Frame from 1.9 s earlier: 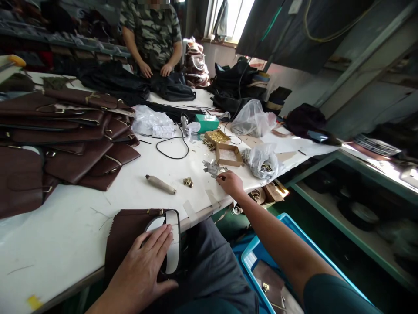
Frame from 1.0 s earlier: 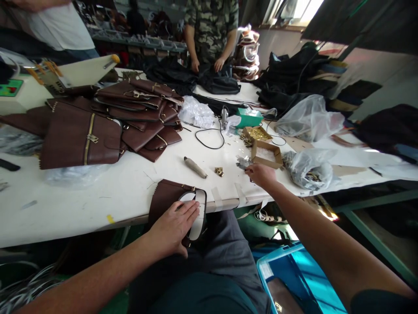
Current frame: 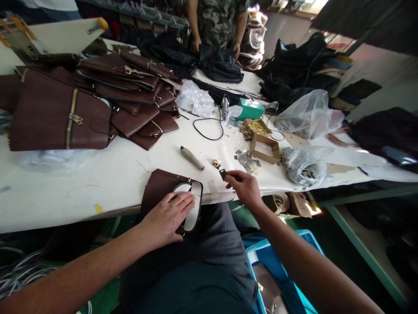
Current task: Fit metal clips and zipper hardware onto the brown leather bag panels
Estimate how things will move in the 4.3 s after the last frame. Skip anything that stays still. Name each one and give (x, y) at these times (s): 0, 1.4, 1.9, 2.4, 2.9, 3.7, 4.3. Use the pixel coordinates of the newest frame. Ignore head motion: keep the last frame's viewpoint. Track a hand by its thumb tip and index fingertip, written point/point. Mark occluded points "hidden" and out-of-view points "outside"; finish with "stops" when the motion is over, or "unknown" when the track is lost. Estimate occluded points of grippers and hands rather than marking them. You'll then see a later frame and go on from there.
gray-handled hand tool: (192, 158) (192, 158) (192, 158) (188, 155) (217, 179) (208, 191) (213, 199)
small metal backing plate: (223, 174) (197, 201) (197, 201) (196, 202) stops
right hand: (226, 176)/(226, 176) (197, 206)/(201, 207) (198, 204)/(205, 204) (187, 157)/(191, 149) (222, 156)/(220, 166) (200, 182)/(205, 195) (203, 191)/(210, 202)

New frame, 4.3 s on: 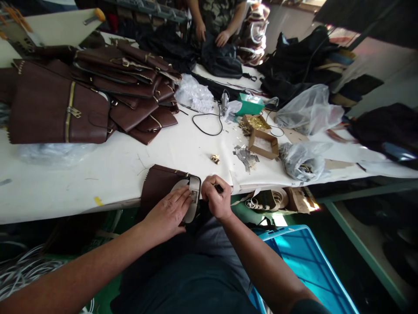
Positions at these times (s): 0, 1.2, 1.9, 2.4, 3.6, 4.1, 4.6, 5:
brown leather bag panel: (170, 188) (210, 217) (199, 208) (198, 208) (202, 207) (201, 219) (200, 213) (211, 208)
gray-handled hand tool: (212, 191) (199, 182) (197, 181) (194, 178) (198, 190) (179, 149) (206, 151) (206, 151)
small metal backing plate: (194, 196) (193, 209) (181, 199) (181, 197) (182, 199) (183, 205) (190, 196) (208, 191)
left hand: (186, 225)/(195, 197) (192, 208)/(189, 214) (182, 193)/(184, 200) (195, 199)/(190, 202) (194, 200)/(190, 203) (192, 210)/(187, 209) (199, 200)/(191, 198) (214, 195)/(205, 192)
right hand: (203, 182)/(209, 194) (194, 192)/(198, 191) (201, 160)/(196, 176) (196, 157)/(194, 172) (185, 182)/(186, 193) (165, 149)/(176, 156) (231, 170)/(229, 168) (270, 189)/(266, 188)

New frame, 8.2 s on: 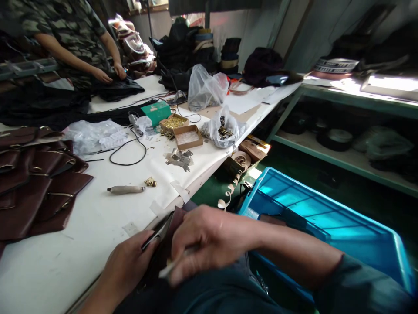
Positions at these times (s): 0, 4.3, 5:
brown leather bag panel: hidden (96, 283) (126, 255)
left hand: (159, 237)/(160, 240) (76, 272)/(67, 255) (104, 250)/(111, 236)
right hand: (175, 262)/(185, 248) (65, 264)/(54, 269) (149, 185)/(145, 182)

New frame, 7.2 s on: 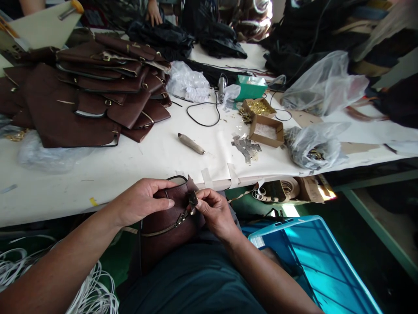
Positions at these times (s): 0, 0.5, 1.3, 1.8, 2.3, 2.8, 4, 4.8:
brown leather bag panel: (170, 222) (172, 222) (170, 231) (177, 230) (180, 225) (172, 217) (144, 218) (141, 227)
gold metal clasp: (192, 201) (192, 205) (193, 209) (200, 209) (198, 203) (180, 198) (146, 186) (149, 194)
left hand: (177, 204)/(185, 189) (181, 206)/(188, 189) (183, 213)/(181, 207) (190, 211)/(186, 208) (190, 205)/(188, 202) (173, 199)/(172, 194) (149, 191)/(156, 178) (150, 193)/(156, 182)
right hand: (194, 202)/(195, 203) (192, 203)/(195, 206) (191, 205)/(194, 206) (196, 203)/(196, 204) (193, 199)/(196, 202) (191, 194)/(193, 183) (153, 185)/(162, 189) (154, 190)/(160, 200)

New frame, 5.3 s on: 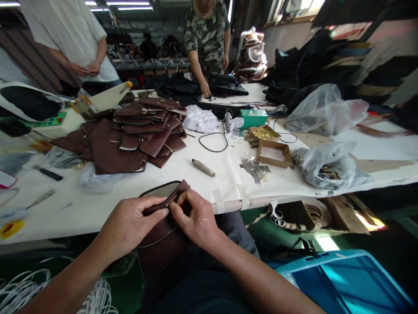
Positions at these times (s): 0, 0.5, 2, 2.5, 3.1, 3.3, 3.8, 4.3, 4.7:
brown leather bag panel: (165, 231) (142, 207) (172, 213) stops
small metal backing plate: hidden hidden hidden (242, 162) (195, 212) stops
left hand: (168, 209)/(169, 200) (162, 223)/(164, 216) (199, 241)/(200, 213) (201, 242)/(197, 216) stops
right hand: (172, 203)/(178, 209) (166, 216)/(171, 207) (248, 170)/(249, 170) (243, 161)/(245, 162) (195, 208)/(196, 209) (195, 208)/(195, 209) (196, 207)/(192, 209) (197, 207)/(193, 210) (198, 205)/(194, 201)

